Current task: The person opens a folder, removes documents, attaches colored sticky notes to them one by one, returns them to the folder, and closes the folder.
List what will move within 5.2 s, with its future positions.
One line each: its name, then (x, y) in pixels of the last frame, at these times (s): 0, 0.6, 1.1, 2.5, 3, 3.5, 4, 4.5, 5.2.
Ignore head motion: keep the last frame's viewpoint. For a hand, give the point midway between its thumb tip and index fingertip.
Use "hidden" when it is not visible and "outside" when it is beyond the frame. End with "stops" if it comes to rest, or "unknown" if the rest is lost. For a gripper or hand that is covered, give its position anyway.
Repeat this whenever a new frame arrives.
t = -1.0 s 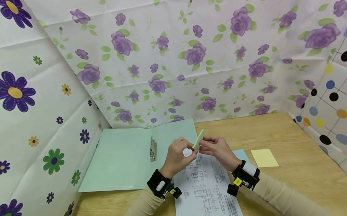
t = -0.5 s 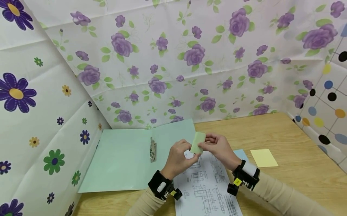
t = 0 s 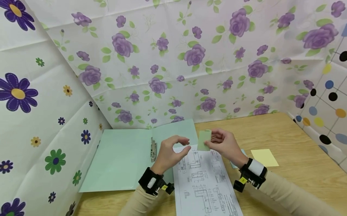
light green sticky note: (204, 140) (198, 143) (196, 146) (198, 143) (195, 145) (191, 143) (191, 141) (194, 143) (194, 141)
light green sticky note: (204, 140) (200, 146) (199, 145) (200, 145) (204, 141) (202, 142) (201, 141) (205, 142) (205, 142)
left hand: (187, 144) (193, 148) (191, 147) (195, 148) (191, 146) (187, 146) (187, 144) (191, 146) (191, 145)
right hand: (203, 138) (198, 142) (199, 141) (195, 140) (202, 136) (205, 137) (203, 135) (202, 137) (202, 137)

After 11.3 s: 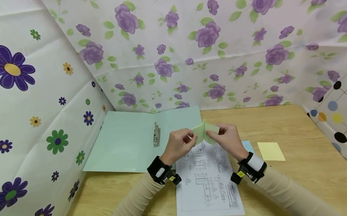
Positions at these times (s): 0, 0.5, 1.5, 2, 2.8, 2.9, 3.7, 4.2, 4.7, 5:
light green sticky note: (198, 134) (197, 133) (189, 132) (181, 135) (163, 152) (164, 160) (161, 187) (160, 189) stops
left hand: (194, 137) (191, 136) (179, 135) (172, 139) (154, 153) (157, 158) (154, 181) (152, 181) (152, 181) (153, 175)
right hand: (204, 132) (204, 131) (209, 131) (210, 130) (213, 131) stops

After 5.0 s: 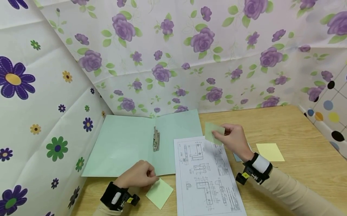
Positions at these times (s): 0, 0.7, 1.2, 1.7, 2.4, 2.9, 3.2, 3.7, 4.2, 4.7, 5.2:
light green sticky note: (214, 133) (211, 134) (207, 137) (199, 145) (198, 149) (198, 150) (198, 150) (199, 151) (199, 152) (199, 152) (200, 154)
left hand: (153, 179) (161, 162) (172, 149) (189, 143) (186, 141) (186, 142) (186, 143) (187, 144) (187, 145) (186, 145) (186, 147)
right hand: (212, 134) (211, 135) (206, 140) (201, 145) (197, 144) (202, 137) (202, 139) (203, 140) stops

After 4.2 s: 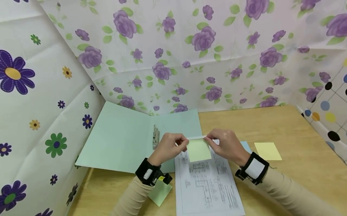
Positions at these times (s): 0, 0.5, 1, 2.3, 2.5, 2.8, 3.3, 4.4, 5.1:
right hand: (203, 139) (203, 139) (203, 142) (204, 146) (205, 146) (204, 145) (205, 141) (225, 139) (237, 143)

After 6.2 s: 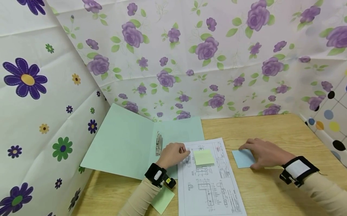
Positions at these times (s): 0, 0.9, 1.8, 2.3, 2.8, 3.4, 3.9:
blue sticky note: (244, 158) (247, 159) (248, 145) (246, 139) (246, 135) (233, 136) (217, 138)
left hand: (185, 153) (185, 153) (185, 153) (186, 153) (185, 153) (190, 142) (197, 138)
right hand: (240, 158) (243, 159) (243, 146) (243, 139) (244, 134) (230, 136) (216, 138)

